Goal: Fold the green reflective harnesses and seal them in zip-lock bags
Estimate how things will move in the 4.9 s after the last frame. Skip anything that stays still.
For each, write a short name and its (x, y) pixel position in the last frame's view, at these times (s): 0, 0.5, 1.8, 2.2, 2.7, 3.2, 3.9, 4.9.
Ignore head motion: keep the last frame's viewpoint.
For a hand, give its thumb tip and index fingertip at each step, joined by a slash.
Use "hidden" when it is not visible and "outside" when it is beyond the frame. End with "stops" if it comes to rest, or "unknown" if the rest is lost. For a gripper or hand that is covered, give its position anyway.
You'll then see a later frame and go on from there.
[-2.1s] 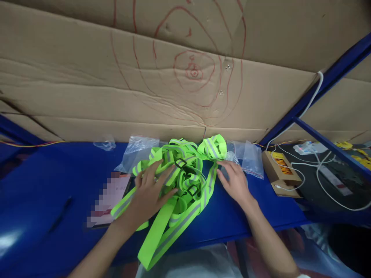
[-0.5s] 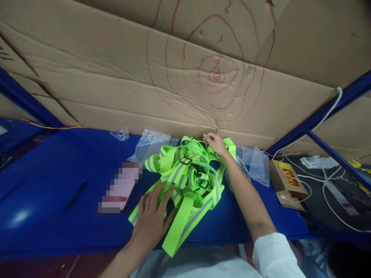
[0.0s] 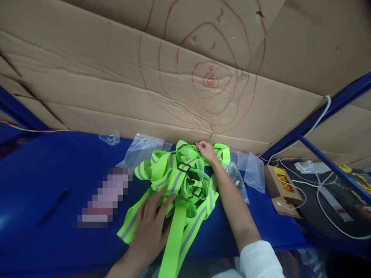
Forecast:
green reflective harness with black buckle: (187, 178) (187, 178) (186, 191) (177, 181) (195, 160) (180, 153) (173, 154) (190, 158)
left hand: (167, 213)/(174, 196) (162, 218)/(177, 201) (182, 170)/(185, 165) (184, 156)/(186, 146) (189, 149)/(194, 140) (173, 137)/(171, 127) (173, 127)/(174, 126) (197, 142)/(193, 127)

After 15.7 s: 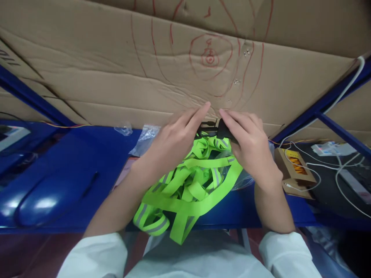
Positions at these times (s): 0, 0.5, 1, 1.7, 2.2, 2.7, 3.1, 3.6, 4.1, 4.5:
green reflective harness with black buckle: (203, 171) (201, 168) (199, 168) (200, 157) (199, 160) (205, 158) (205, 157) (205, 155) (213, 152) (209, 159)
left hand: (189, 133)/(213, 104) (186, 137)/(213, 106) (193, 140)/(218, 110) (206, 128)/(200, 119) (202, 125)/(205, 121) (218, 133)/(217, 132) (220, 143)/(217, 130) (216, 146)/(217, 133) (226, 159)/(226, 148) (219, 154)/(222, 148)
right hand: (234, 135)/(214, 112) (229, 142)/(207, 121) (225, 142)/(202, 122) (217, 140)/(213, 109) (213, 137)/(210, 134) (225, 120)/(217, 122) (218, 120)/(208, 120) (215, 134)/(218, 111) (233, 120)/(228, 114) (220, 127)/(215, 131)

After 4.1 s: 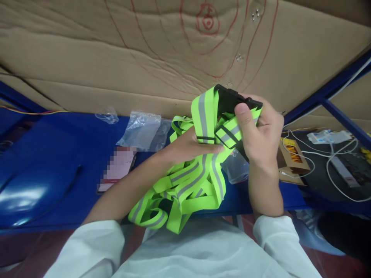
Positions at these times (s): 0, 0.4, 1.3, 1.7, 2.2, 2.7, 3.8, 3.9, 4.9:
green reflective harness with black buckle: (212, 143) (207, 151) (217, 141) (207, 140) (218, 138) (208, 136) (244, 109) (238, 116) (238, 116)
left hand: (226, 150)/(226, 138) (219, 145)/(221, 139) (219, 156)/(221, 157) (221, 152)/(219, 153) (217, 161)/(222, 154) (214, 156)/(218, 148) (210, 150)/(215, 101) (214, 151)/(216, 86) (236, 159)/(228, 130)
right hand: (239, 104)/(232, 96) (220, 113)/(213, 118) (223, 117)/(217, 105) (203, 140)/(197, 115) (219, 117)/(209, 115) (200, 145)/(201, 113) (255, 99)/(259, 84) (235, 119)/(242, 91) (232, 127)/(244, 87)

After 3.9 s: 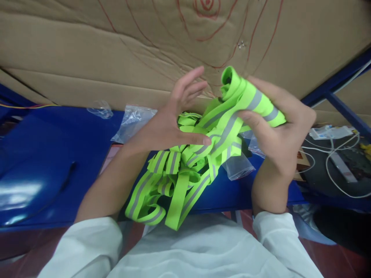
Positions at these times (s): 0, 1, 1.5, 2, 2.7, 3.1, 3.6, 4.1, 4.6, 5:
green reflective harness with black buckle: (241, 110) (240, 109) (225, 113) (223, 110) (211, 124) (202, 128) (220, 109) (222, 106) (208, 122) (205, 121)
left hand: (213, 148)/(216, 75) (237, 156)/(228, 125) (202, 150)/(210, 112) (236, 161)/(237, 133) (215, 138)/(212, 128) (207, 143)/(204, 135) (220, 144)/(222, 133) (223, 147)/(221, 128) (215, 142)/(213, 143) (211, 145)/(211, 137)
right hand: (237, 113)/(247, 79) (233, 122)/(250, 73) (226, 115)/(227, 86) (223, 122)/(218, 86) (219, 99)/(209, 106) (196, 136)/(197, 100) (215, 109)/(231, 66) (211, 113)/(226, 77) unknown

